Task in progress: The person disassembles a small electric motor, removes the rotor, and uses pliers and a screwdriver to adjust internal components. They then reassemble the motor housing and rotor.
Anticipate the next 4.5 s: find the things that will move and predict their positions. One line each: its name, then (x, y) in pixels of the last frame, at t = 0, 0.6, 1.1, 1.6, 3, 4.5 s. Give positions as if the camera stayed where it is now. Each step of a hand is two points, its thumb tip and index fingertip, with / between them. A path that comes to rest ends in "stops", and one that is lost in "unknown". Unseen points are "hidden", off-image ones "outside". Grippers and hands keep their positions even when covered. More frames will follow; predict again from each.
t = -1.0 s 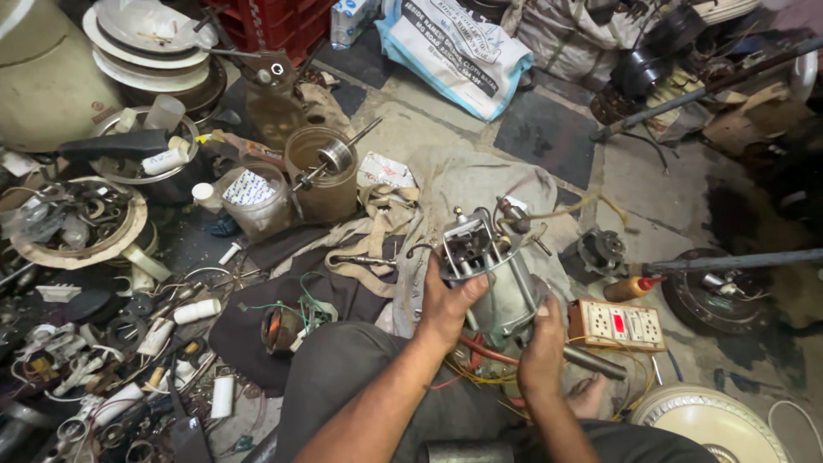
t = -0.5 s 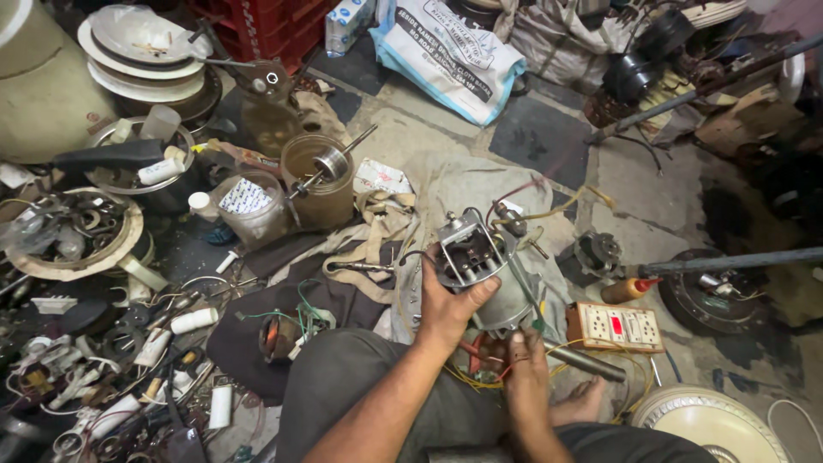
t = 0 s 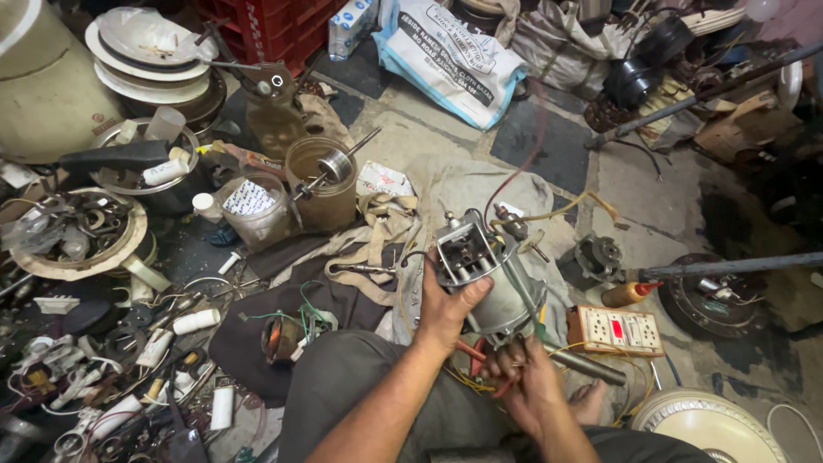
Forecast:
small silver electric motor with wires: (486, 280) (496, 281) (488, 278) (473, 270) (478, 260) (512, 252)
green-handled screwdriver: (540, 329) (540, 329) (540, 329) (540, 329) (545, 338) (657, 215)
left hand: (487, 283)/(459, 242) (488, 290)/(474, 237) (476, 287)/(462, 246) (441, 262)/(461, 244) (501, 275)/(443, 236) (534, 247)/(528, 224)
right hand: (534, 331)/(520, 356) (523, 344)/(529, 337) (541, 332)/(522, 330) (529, 318)/(530, 326) (545, 374)/(547, 366) (671, 216)/(733, 171)

